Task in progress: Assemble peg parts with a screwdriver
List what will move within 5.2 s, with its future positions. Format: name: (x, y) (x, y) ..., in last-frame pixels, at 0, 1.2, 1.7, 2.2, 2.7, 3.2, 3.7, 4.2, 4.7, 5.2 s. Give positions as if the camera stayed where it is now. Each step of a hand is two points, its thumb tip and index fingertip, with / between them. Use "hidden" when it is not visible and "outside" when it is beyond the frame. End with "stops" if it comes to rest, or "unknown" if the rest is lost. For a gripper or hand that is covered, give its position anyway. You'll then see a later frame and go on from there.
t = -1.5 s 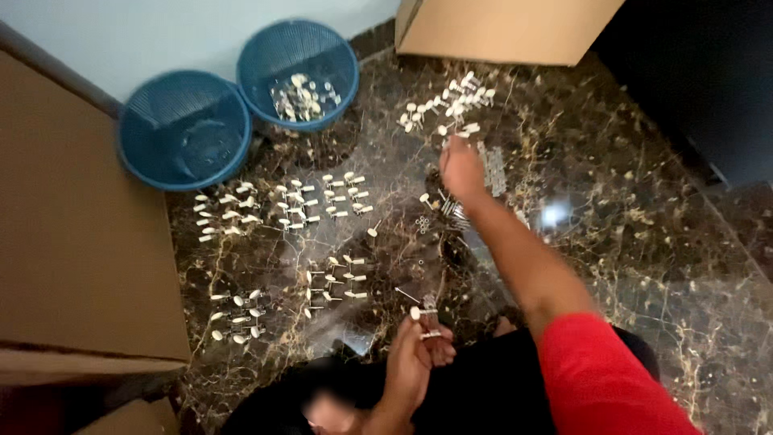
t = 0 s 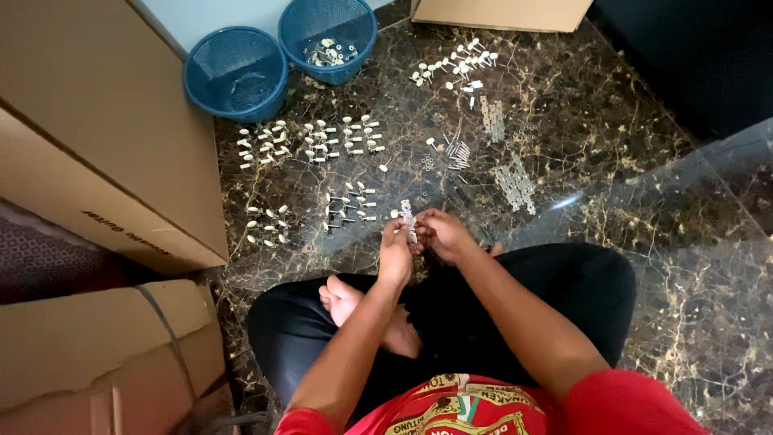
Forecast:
right hand: (418, 218)/(417, 216) (428, 192)/(433, 197) (424, 202)/(428, 202) (429, 205)/(430, 198) (433, 194)/(431, 194) (433, 217)/(430, 208) (419, 221)/(421, 223) stops

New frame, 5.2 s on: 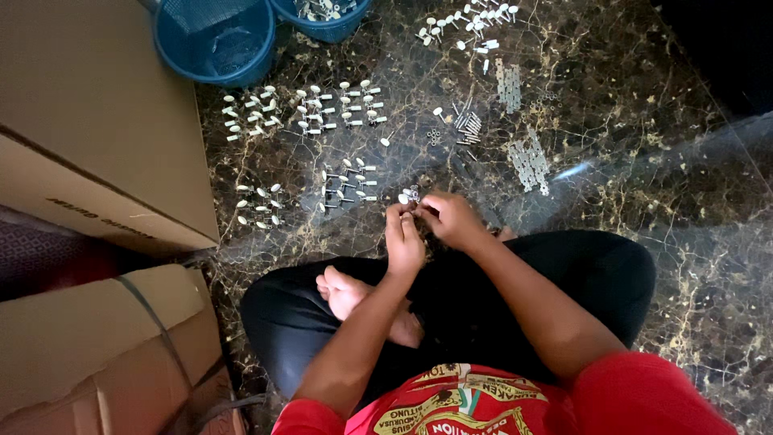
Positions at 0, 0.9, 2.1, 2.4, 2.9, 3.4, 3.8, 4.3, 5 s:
black-handled screwdriver: (437, 217) (437, 217) (437, 217) (437, 217) (437, 217) (437, 217) (437, 217) (437, 217) (462, 188)
left hand: (402, 215)/(409, 209) (408, 214)/(413, 208) (403, 217)/(418, 212) (404, 216)/(417, 215) (410, 216)/(407, 211) (410, 214)/(418, 212) (409, 215)/(417, 210) (409, 218)/(425, 213) (407, 217)/(418, 210)
right hand: (418, 214)/(423, 212) (460, 164)/(462, 162) (452, 208)/(449, 197) (434, 209)/(432, 200) (430, 221)/(430, 216) (427, 219)/(425, 220) (429, 218)/(429, 213) (450, 200)/(449, 199) (466, 204)/(476, 197)

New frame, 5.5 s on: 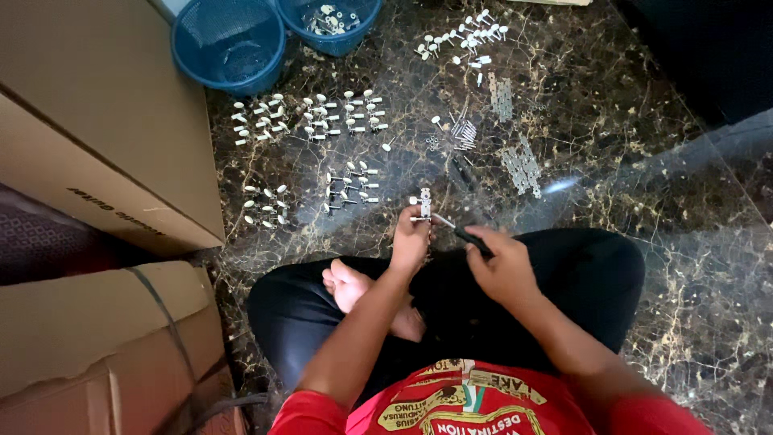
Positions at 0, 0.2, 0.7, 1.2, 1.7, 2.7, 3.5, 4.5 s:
right hand: (472, 247)/(462, 230) (466, 250)/(458, 235) (459, 246)/(456, 233) (462, 248)/(458, 234) (463, 249)/(457, 236) (453, 235)/(470, 247) (455, 238)/(467, 245) (449, 232)/(467, 242)

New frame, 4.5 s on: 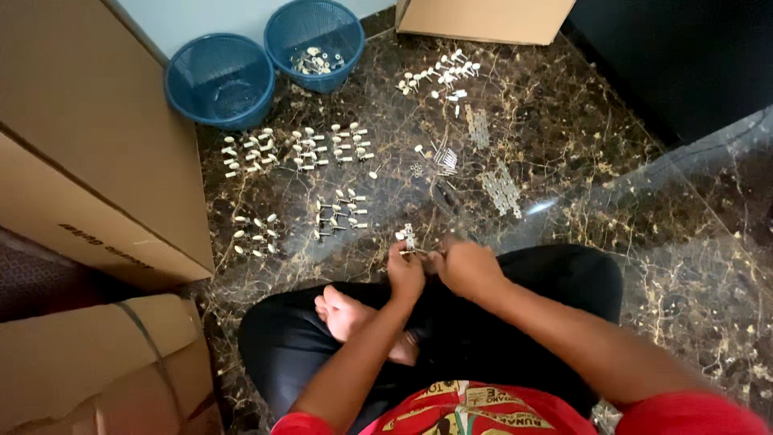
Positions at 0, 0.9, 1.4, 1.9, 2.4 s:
right hand: (433, 254)/(451, 263) (446, 257)/(452, 242) (432, 256)/(439, 224) (429, 252)/(452, 250) (431, 260)/(440, 253)

